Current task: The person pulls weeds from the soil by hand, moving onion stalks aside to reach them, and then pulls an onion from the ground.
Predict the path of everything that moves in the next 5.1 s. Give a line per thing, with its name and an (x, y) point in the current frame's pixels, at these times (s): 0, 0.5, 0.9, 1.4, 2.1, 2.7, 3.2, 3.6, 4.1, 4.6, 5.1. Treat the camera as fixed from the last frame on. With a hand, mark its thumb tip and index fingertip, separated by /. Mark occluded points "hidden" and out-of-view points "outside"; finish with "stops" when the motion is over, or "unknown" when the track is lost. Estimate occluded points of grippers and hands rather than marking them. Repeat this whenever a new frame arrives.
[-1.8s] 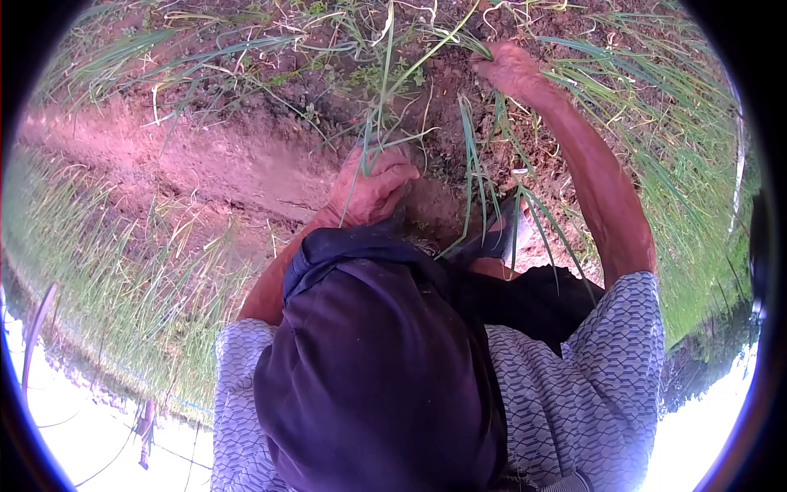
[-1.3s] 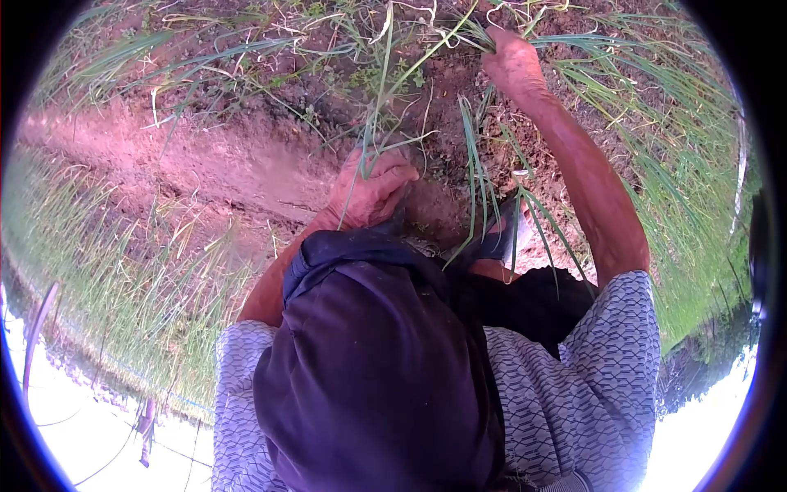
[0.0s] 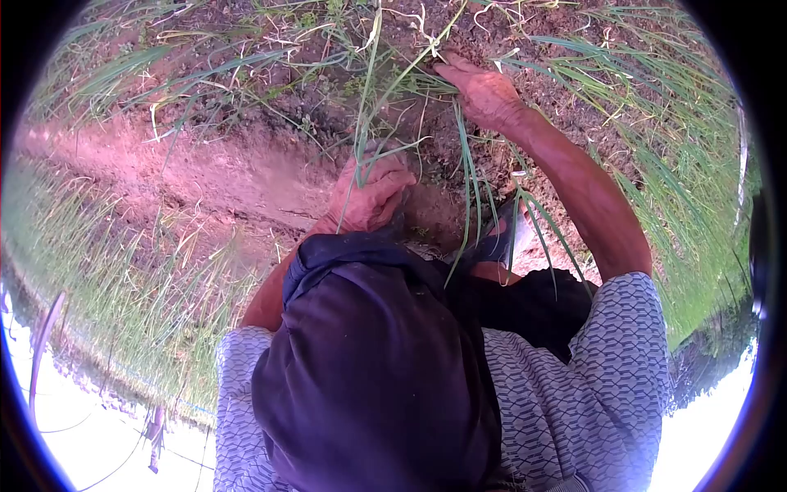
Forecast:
green onion plant: (416, 76) (416, 93) (370, 56) (370, 56) (370, 56) (370, 56) (370, 56) (370, 56) (370, 56) (366, 32) (321, 47)
right hand: (473, 88)/(441, 64) (459, 92)/(444, 85) (436, 69)/(420, 52) (416, 83)/(415, 69) (402, 81)/(409, 65) (415, 58)/(421, 40) (408, 58)/(413, 42) (399, 67)/(403, 50) (360, 71)/(368, 54) (400, 62)/(410, 53) (384, 73)/(388, 62)

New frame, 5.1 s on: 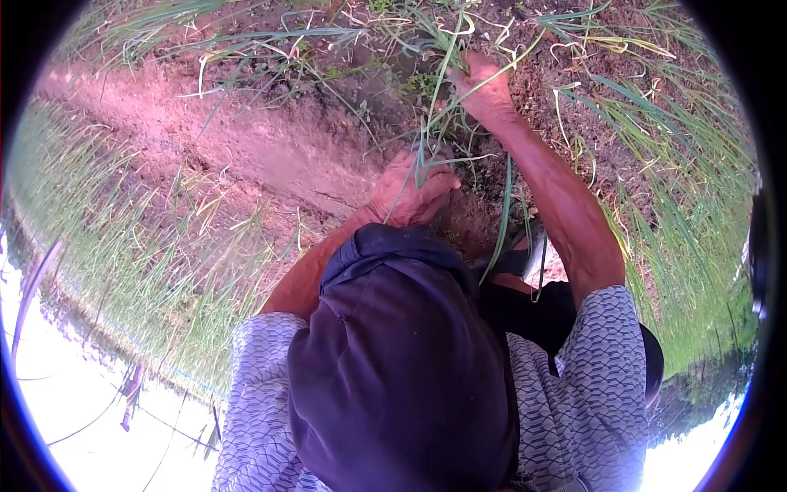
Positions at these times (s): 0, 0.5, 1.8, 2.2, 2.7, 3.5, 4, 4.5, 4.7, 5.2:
green onion plant: (443, 47) (401, 52) (401, 52) (401, 52) (401, 52) (380, 86) (389, 85) (422, 90) (398, 108) (422, 69)
small leafy weed clump: (422, 86) (417, 87) (440, 113) hidden hidden hidden hidden hidden hidden hidden
right hand: (449, 76)/(454, 66) (416, 76)/(426, 63) (419, 67)/(439, 59) (415, 69)/(427, 57) (431, 87)/(450, 70) (424, 100)/(424, 85) (424, 105)/(423, 83) (446, 112)/(451, 100) (438, 126)/(442, 107) (466, 69)/(474, 65)

